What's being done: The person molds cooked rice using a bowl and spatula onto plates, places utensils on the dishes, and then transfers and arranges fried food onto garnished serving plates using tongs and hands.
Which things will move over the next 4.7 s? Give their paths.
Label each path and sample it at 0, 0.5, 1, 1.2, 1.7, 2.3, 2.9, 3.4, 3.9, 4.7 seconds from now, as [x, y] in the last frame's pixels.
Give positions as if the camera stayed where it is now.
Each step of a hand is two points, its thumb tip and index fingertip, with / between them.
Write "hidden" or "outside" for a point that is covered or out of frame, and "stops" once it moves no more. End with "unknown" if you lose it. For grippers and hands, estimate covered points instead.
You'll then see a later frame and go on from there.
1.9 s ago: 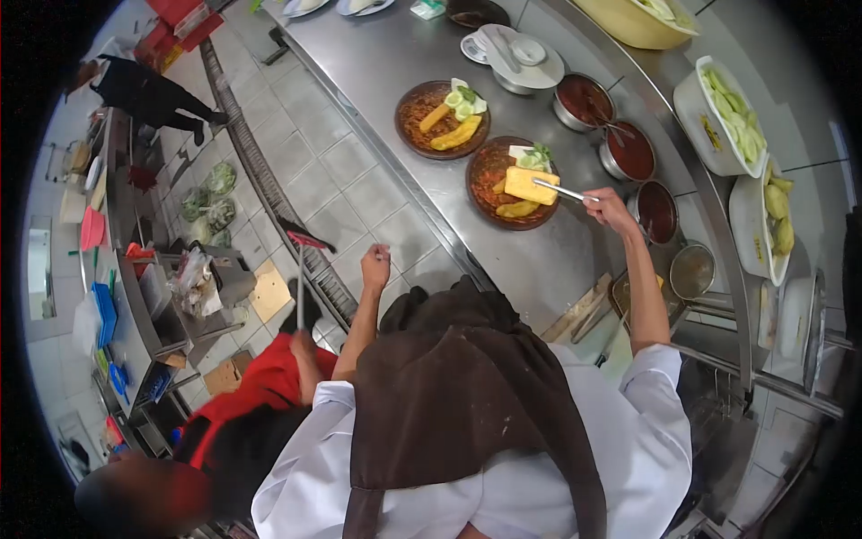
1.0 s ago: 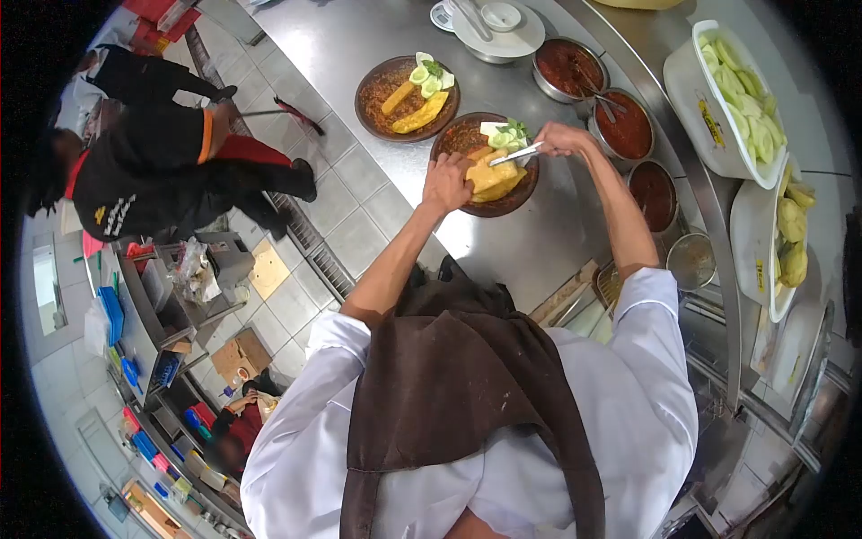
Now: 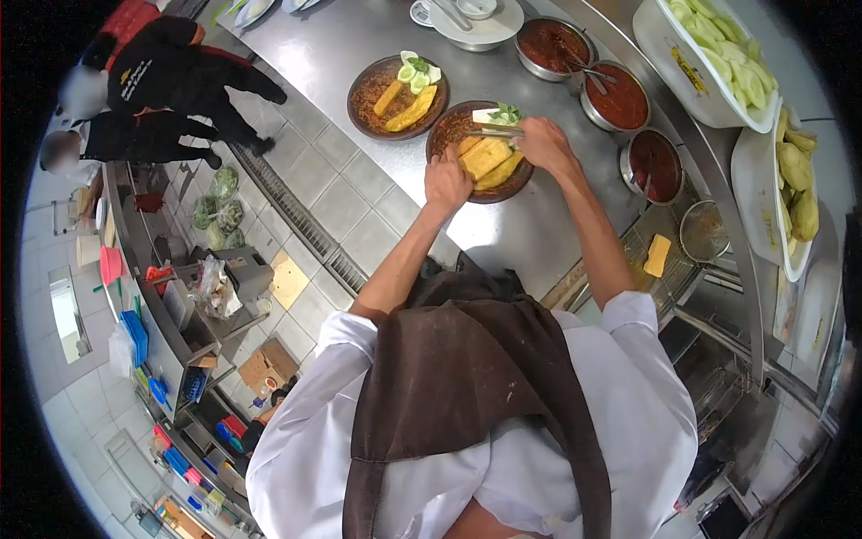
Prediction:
metal tongs: [498, 131] [491, 130] [515, 158] [517, 152] [641, 241] [653, 282] [647, 272] [650, 261] [650, 240] [632, 272]
rectangular slab of fried tofu: [657, 255] [657, 255] [657, 255] [657, 255] [657, 255] [657, 255] [656, 240] [656, 229] [664, 210] [651, 237]
left hand: [464, 173]/[455, 151] [454, 177]/[446, 149] [461, 165]/[460, 134] [472, 148]/[479, 118] [479, 148]/[487, 122] [498, 179]/[512, 158] [524, 196]/[540, 181] [560, 218]/[579, 205] [561, 228]/[581, 218] [639, 235]/[654, 212]
right hand: [521, 139]/[527, 138] [515, 130]/[514, 131] [540, 167]/[538, 158] [538, 165]/[537, 158] [637, 261]/[646, 260] [644, 294]/[642, 301] [634, 282]/[643, 288] [638, 274]/[637, 277] [641, 247]/[640, 248] [621, 295]/[635, 294]

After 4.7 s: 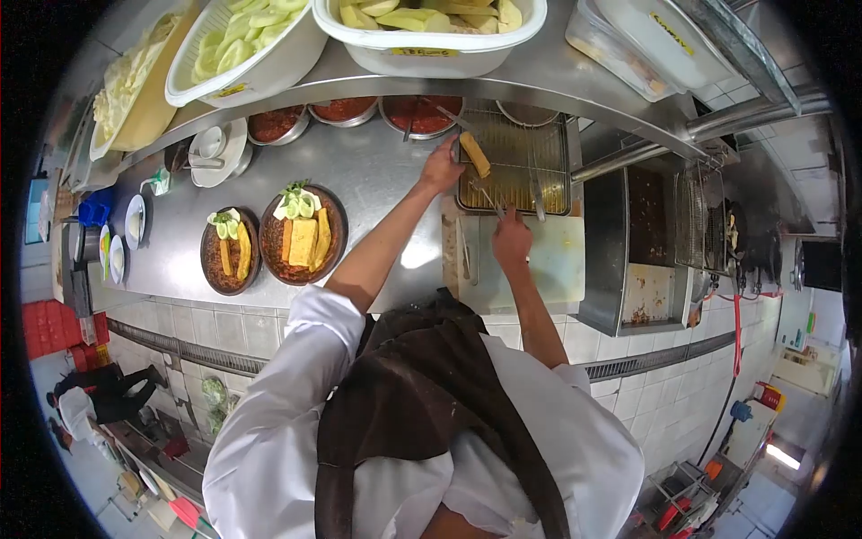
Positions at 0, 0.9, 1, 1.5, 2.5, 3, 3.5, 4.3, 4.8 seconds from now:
metal tongs: [489, 197] [488, 193] [488, 193] [491, 165] [230, 244] [221, 234] [223, 237] [234, 225] [235, 224]
rectangular slab of fried tofu: [475, 154] [473, 152] [474, 150] [483, 144] [237, 251] [230, 252] [228, 257] [224, 253] [221, 255]
left hand: [462, 166]/[456, 135] [469, 155]/[474, 141] [469, 153]/[474, 140] [445, 184]/[449, 161] [241, 344]/[214, 343] [232, 274]/[208, 268] [221, 278]/[202, 275] [227, 270]/[204, 261] [225, 270]/[203, 264]
right hand: [500, 223]/[510, 210] [499, 213]/[511, 203] [497, 213]/[509, 205] [488, 178]/[496, 175] [232, 226]/[235, 225] [220, 219]/[224, 210] [227, 225]/[230, 214] [238, 217]/[248, 206] [240, 218]/[248, 211]

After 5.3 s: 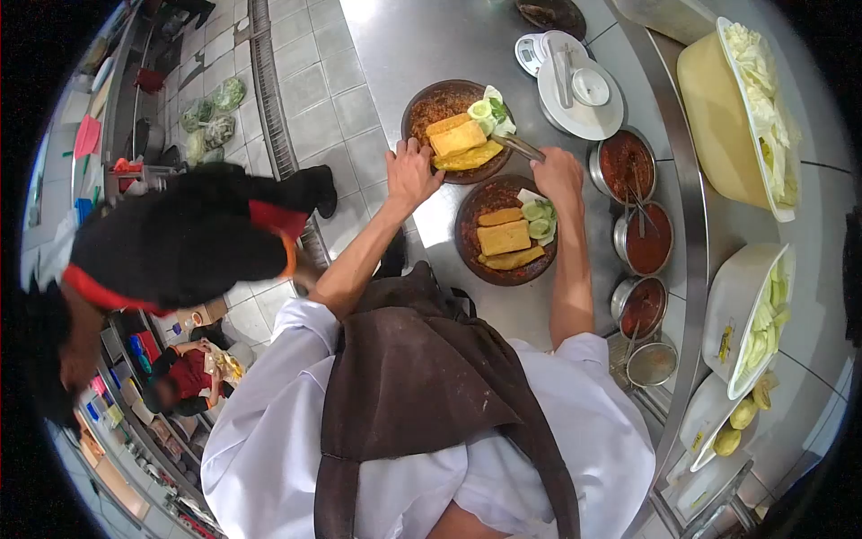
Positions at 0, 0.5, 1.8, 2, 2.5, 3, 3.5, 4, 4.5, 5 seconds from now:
metal tongs: [517, 146] [513, 145] [503, 141] [501, 130] [497, 147] [502, 153] [538, 219] [526, 301] [504, 160] [513, 168]
left hand: [438, 173]/[428, 155] [446, 172]/[431, 159] [447, 149]/[446, 125] [454, 145]/[459, 115] [465, 135]/[472, 111] [473, 126]/[483, 104] [458, 114]/[464, 101] [477, 151]/[487, 131] [449, 177]/[453, 150] [450, 173]/[453, 145]
right hand: [534, 162]/[542, 157] [533, 155]/[537, 147] [517, 153]/[520, 146] [517, 146]/[521, 139] [511, 161]/[517, 152] [511, 162]/[518, 154] [529, 243]/[548, 232] [511, 320]/[530, 316] [513, 178]/[517, 182] [516, 185]/[520, 189]

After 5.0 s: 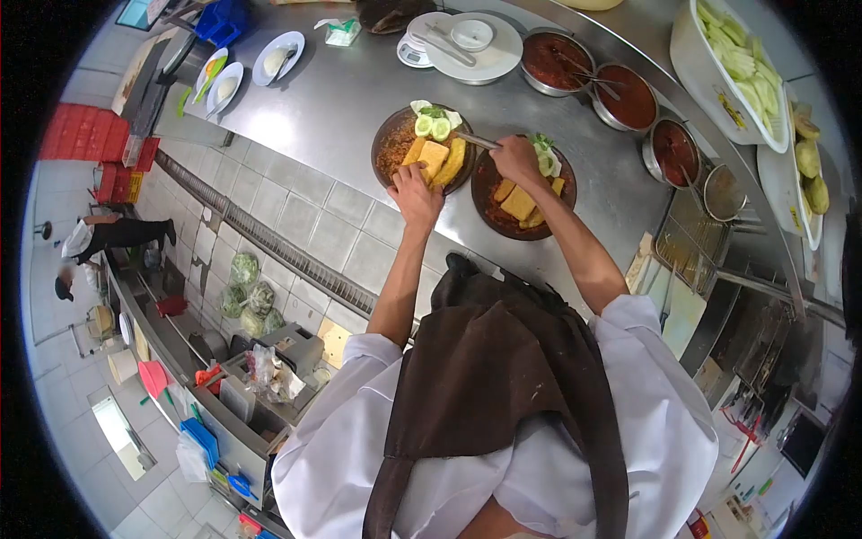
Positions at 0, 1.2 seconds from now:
metal tongs: [478, 141] [657, 327]
rectangular slab of fried tofu: [431, 160] [454, 171]
left hand: [440, 186]/[424, 165] [526, 330]/[540, 331]
right hand: [491, 151]/[498, 151] [647, 333]/[656, 332]

